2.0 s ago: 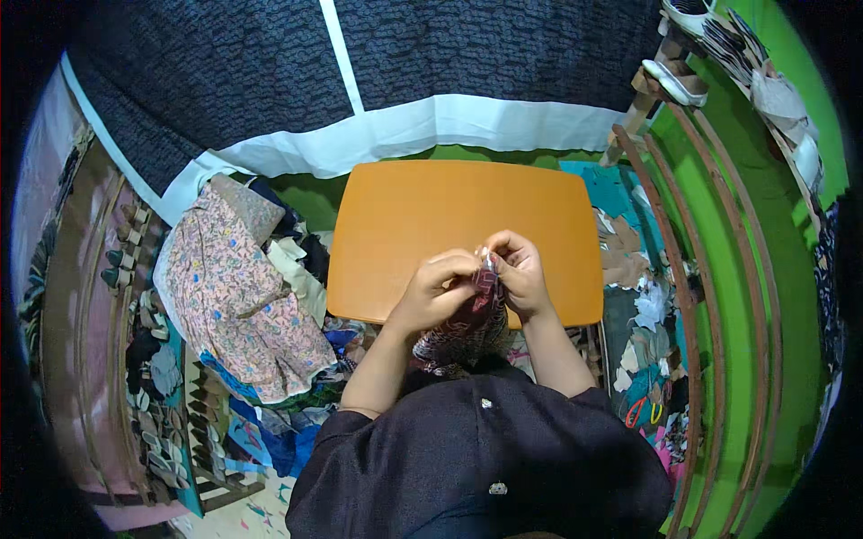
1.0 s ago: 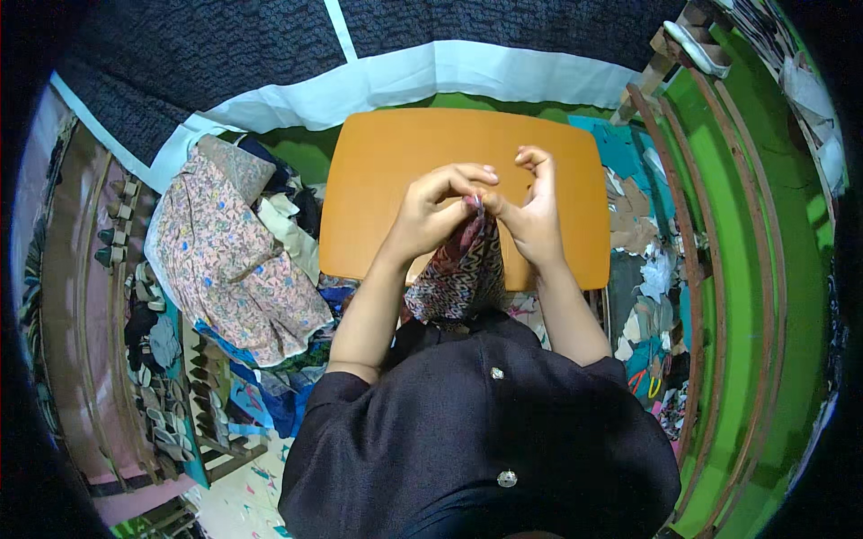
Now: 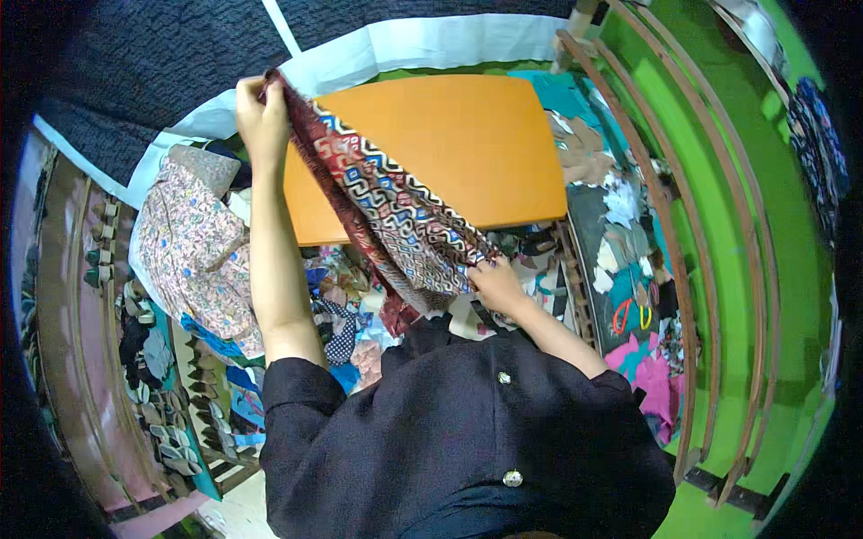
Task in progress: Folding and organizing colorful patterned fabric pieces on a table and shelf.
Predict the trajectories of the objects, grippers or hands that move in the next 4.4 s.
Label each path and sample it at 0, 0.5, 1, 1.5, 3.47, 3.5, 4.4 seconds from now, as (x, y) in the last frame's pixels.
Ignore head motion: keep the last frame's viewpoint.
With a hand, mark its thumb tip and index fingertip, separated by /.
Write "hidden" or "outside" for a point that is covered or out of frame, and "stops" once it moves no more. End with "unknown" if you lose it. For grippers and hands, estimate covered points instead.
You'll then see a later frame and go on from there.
geometric batik fabric with maroon border: (394, 226) (411, 298) (432, 316) (448, 301) (445, 219) (454, 221) (443, 170)
left hand: (271, 82)/(266, 87) (243, 212)/(240, 218) (236, 243)/(235, 243) (258, 234)/(261, 231) (208, 126)/(224, 110) (197, 104)/(219, 89) (215, 70)/(220, 61)
right hand: (482, 289)/(473, 279) (555, 326)/(554, 315) (610, 307)/(612, 301) (644, 253)/(658, 234) (676, 105)/(668, 94) (688, 100)/(681, 89) (635, 60)/(630, 60)

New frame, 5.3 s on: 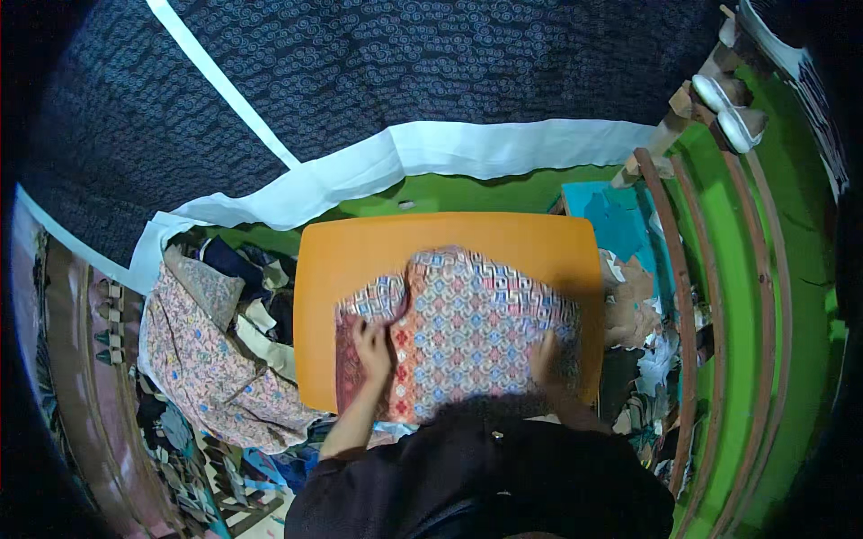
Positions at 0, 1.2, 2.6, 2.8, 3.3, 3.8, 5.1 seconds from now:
geometric batik fabric with maroon border: (456, 337) (450, 284) (455, 287) (447, 290) (449, 315) (450, 315) (443, 280)
left hand: (381, 329)/(379, 323) (289, 246)/(286, 231) (303, 158)/(307, 150) (241, 184)/(244, 169) (353, 395)/(351, 386) (368, 359)/(360, 345) (252, 185)/(257, 176)
right hand: (537, 338)/(543, 326) (615, 238)/(612, 231) (599, 153)/(599, 152) (662, 183)/(663, 170) (561, 389)/(561, 381) (545, 348)/(561, 327) (649, 173)/(648, 165)

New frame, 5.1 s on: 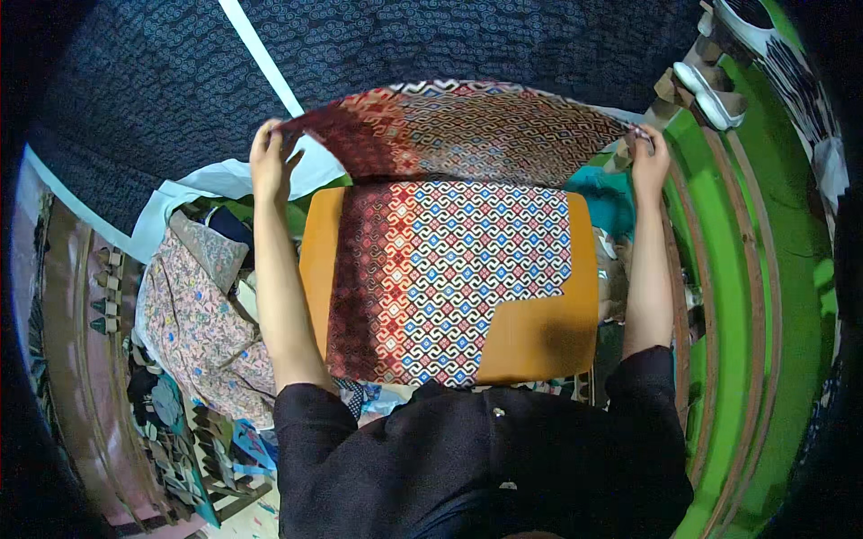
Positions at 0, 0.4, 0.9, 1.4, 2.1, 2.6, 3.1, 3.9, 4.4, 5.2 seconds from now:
geometric batik fabric with maroon border: (452, 222) (453, 273) (453, 277) (449, 275) (452, 274) (451, 275) (450, 275) (451, 301) (453, 381) (456, 337)
left hand: (278, 133)/(283, 126) (323, 316)/(325, 307) (337, 327)/(339, 319) (342, 300)/(331, 295) (347, 298)/(341, 299) (345, 297)/(340, 302) (340, 296)/(341, 299) (309, 296)/(299, 290) (222, 331)/(215, 316) (238, 230)/(243, 226)
right hand: (636, 141)/(636, 134) (596, 299)/(598, 292) (580, 319)/(580, 313) (573, 292)/(586, 285) (555, 287)/(572, 280) (558, 279)/(563, 275) (554, 271)/(558, 273) (604, 264)/(620, 259) (679, 299)/(684, 287) (647, 229)/(647, 226)

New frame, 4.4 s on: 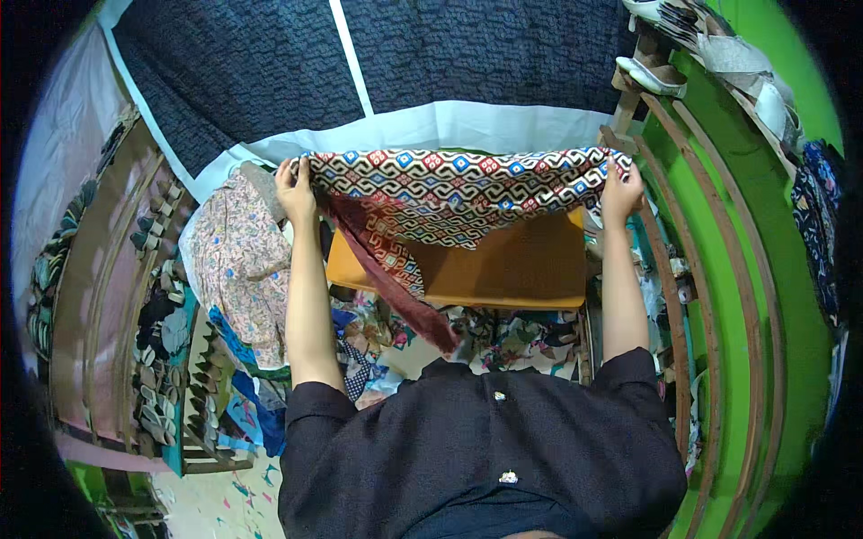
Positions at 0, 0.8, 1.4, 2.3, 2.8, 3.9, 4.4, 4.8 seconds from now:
geometric batik fabric with maroon border: (452, 202) (459, 207) (463, 224) (450, 224) (460, 232) stops
left hand: (305, 159)/(300, 158) (333, 120)/(334, 123) (379, 154)/(376, 161) (376, 304)/(359, 296) (390, 303)/(376, 302) (344, 283)/(359, 277) (342, 275)/(353, 273) (338, 275)/(352, 271)
right hand: (613, 160)/(621, 163) (593, 145)/(596, 147) (549, 164)/(555, 167) (488, 218)/(496, 204) (490, 283)/(496, 270) (378, 340)/(390, 305) (420, 325)/(419, 306) (399, 318)/(392, 309)

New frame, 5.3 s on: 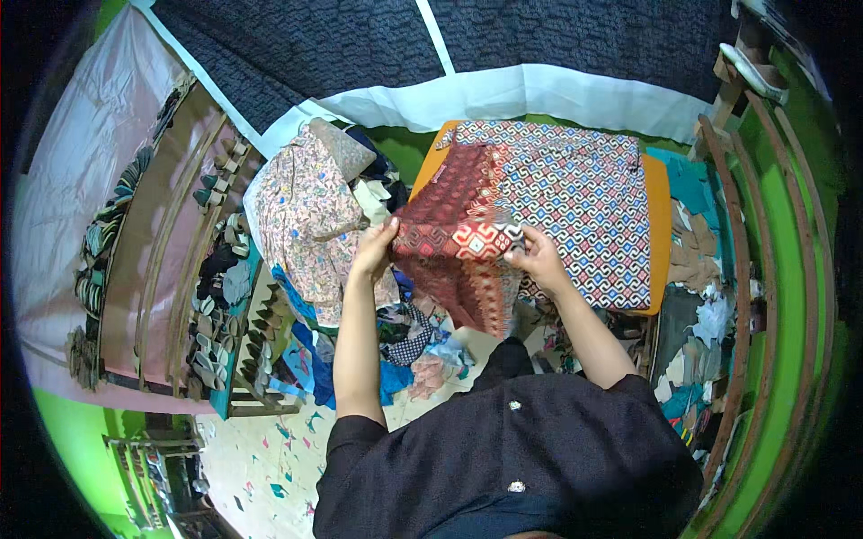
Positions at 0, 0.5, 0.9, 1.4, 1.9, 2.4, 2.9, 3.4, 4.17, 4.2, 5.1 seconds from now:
geometric batik fabric with maroon border: (526, 218) (518, 188) (519, 167) (528, 187) (543, 204) (542, 216) (536, 209) (534, 198) (526, 190) (529, 189) (542, 212)
left hand: (395, 221)/(409, 221) (402, 87)/(403, 76) (429, 34)/(435, 36) (444, 92)/(449, 94) (444, 221)/(446, 224) (440, 281)/(437, 273) (423, 268)/(416, 252) (443, 262)/(441, 271) (430, 89)/(421, 67) (429, 91)/(422, 69) (441, 284)/(438, 273)
right hand: (506, 255)/(505, 231) (525, 82)/(526, 67) (531, 44)/(529, 36) (548, 96)/(548, 94) (535, 248)/(541, 249) (525, 305)/(532, 306) (530, 289)/(532, 280) (529, 242)/(527, 246) (543, 71)/(536, 69) (546, 72)/(540, 70) (529, 304)/(534, 304)

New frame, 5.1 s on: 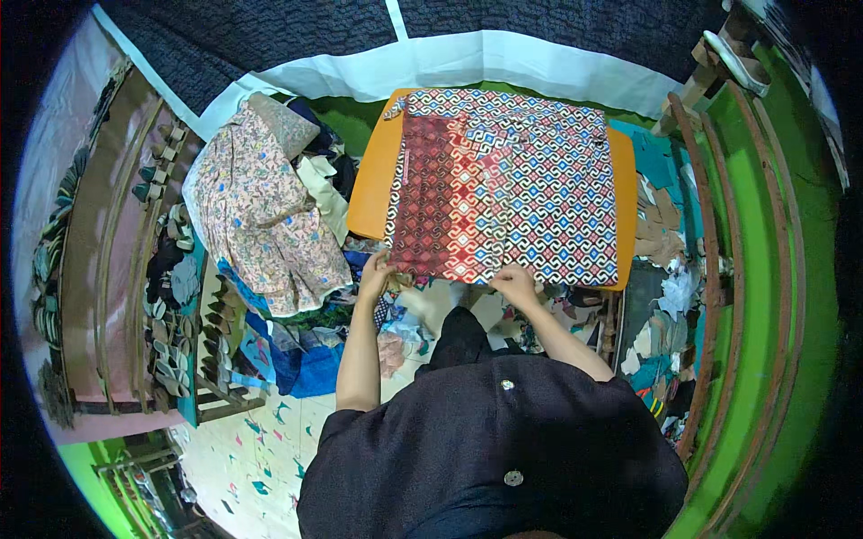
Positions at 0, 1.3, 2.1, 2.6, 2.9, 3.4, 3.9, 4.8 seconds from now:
geometric batik fabric with maroon border: (502, 186) (489, 172) (499, 183) (500, 185) (500, 185) (506, 183) (506, 182) (507, 206)
left hand: (396, 266)/(391, 254) (353, 96)/(358, 99) (394, 253)/(388, 249) (390, 265)/(385, 261) (424, 275)/(408, 250) (413, 266)/(419, 242) (408, 259)/(406, 245) (345, 252)/(346, 246)
right hand: (491, 283)/(496, 283) (503, 83)/(506, 82) (486, 257)/(491, 259) (481, 272)/(486, 271) (497, 294)/(502, 261) (578, 294)/(583, 271) (605, 284)/(609, 278) (633, 294)/(629, 291)

